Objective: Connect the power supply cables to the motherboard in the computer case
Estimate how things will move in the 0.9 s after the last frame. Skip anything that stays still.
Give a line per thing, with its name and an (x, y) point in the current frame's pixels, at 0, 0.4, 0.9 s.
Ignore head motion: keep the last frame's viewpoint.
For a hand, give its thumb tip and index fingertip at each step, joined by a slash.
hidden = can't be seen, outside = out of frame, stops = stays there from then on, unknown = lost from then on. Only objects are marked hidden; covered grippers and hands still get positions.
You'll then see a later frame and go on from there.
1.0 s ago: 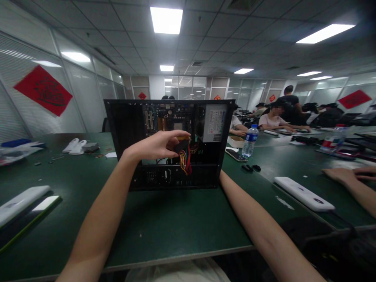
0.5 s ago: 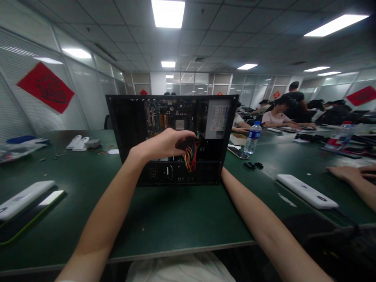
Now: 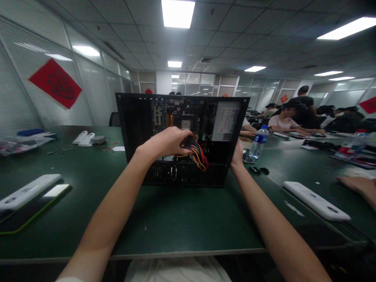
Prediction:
right hand: (238, 131)/(224, 135) (224, 148)/(225, 143) (227, 148)/(229, 137)

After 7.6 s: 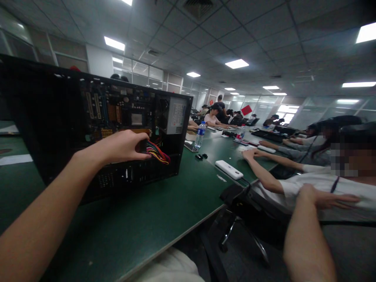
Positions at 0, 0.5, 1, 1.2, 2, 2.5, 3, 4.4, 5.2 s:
thick multicolored main power cable bundle: (156, 152) (155, 153) (155, 154) (156, 154) (151, 156) (149, 152) (143, 147) (137, 152) (136, 152)
left hand: (150, 157)/(148, 148) (148, 158)/(145, 149) (147, 158)/(153, 147) (147, 157)/(153, 144) (141, 153)/(143, 137) (137, 144)/(141, 129) (135, 139)/(135, 148) (133, 151)/(130, 154) (133, 151)/(129, 150)

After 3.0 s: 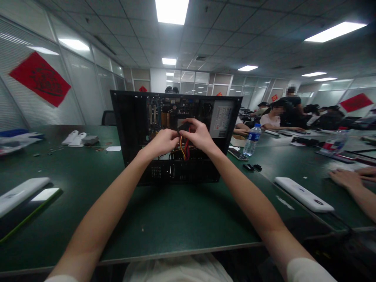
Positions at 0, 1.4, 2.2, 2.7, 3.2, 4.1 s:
left hand: (179, 138)/(179, 146) (176, 148)/(174, 151) (177, 148)/(174, 148) (178, 147)/(174, 146) (177, 148)/(175, 151) (177, 144)/(173, 145)
right hand: (179, 132)/(180, 124) (182, 145)/(182, 147) (181, 144)/(181, 146) (186, 143)/(184, 143) stops

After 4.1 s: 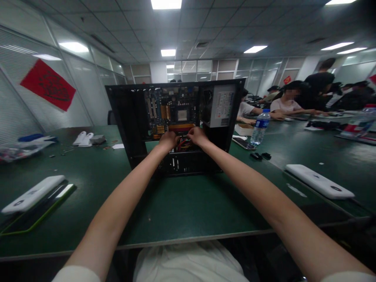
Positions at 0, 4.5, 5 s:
black computer case: (177, 127) (119, 148) (170, 141)
left hand: (180, 137)/(175, 139) (85, 149)/(95, 157) (155, 156)/(148, 156)
right hand: (188, 136)/(187, 137) (163, 148)/(162, 161) unknown

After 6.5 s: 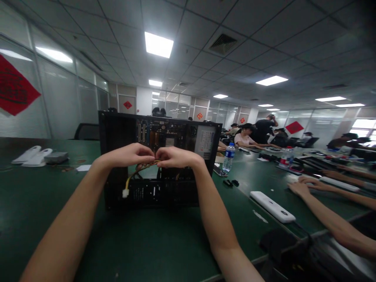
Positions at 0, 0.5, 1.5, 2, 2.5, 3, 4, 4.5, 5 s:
yellow power cable with white connector: (135, 174) (149, 169) (150, 163) (149, 165) (165, 189) stops
thin red and black power cable: (154, 162) (148, 162) (148, 171) (150, 171) (148, 169) (148, 176) (163, 168) (156, 166) (160, 163)
left hand: (156, 160)/(155, 163) (154, 156)/(156, 153) (152, 165)/(162, 155) (156, 162)/(161, 160) (157, 158)/(157, 158) (154, 161)/(154, 163) (160, 156)/(158, 156) (155, 154)/(155, 154) (157, 151)/(157, 152)
right hand: (157, 167)/(155, 162) (162, 155)/(158, 153) (161, 159)/(159, 161) (163, 160)/(158, 160) (162, 152)/(155, 152) (165, 146)/(163, 148) (161, 153)/(158, 154) (157, 149)/(154, 152) (159, 147)/(157, 149)

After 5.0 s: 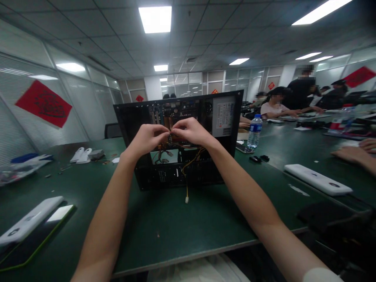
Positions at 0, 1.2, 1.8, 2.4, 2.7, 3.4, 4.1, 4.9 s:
thin red and black power cable: (171, 139) (171, 139) (181, 143) (177, 147) (182, 147) (172, 154) (172, 155) (169, 155)
left hand: (171, 135)/(171, 136) (171, 129)/(152, 137) (183, 142)/(182, 145) (172, 146)/(171, 151) (177, 147)/(177, 148) (166, 158)/(166, 162) (164, 159)/(165, 162) (154, 156)/(163, 153)
right hand: (172, 131)/(171, 133) (172, 137)/(174, 140) (180, 136)/(180, 140) unknown

